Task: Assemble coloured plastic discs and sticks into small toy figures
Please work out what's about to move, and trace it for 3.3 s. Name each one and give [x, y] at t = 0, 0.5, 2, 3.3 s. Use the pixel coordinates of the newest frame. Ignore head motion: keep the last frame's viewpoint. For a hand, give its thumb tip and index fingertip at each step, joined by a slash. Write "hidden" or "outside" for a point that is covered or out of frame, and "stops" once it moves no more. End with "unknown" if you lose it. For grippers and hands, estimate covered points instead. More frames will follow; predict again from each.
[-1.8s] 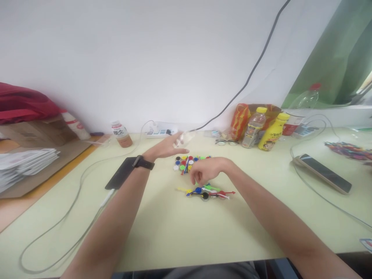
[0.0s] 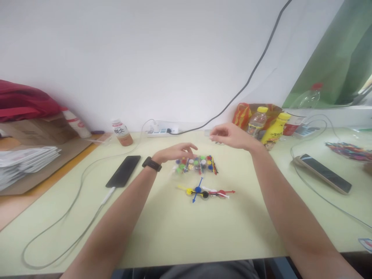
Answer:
blue disc-and-stick toy figure: [198, 190] [198, 190] [206, 174] [204, 123]
left hand: [196, 157]/[199, 152] [189, 177]/[199, 174] [178, 186]/[184, 185] [191, 128]/[191, 130]
right hand: [210, 139]/[213, 142] [210, 168]/[211, 170] [215, 173]/[213, 172] [196, 136]/[199, 134]

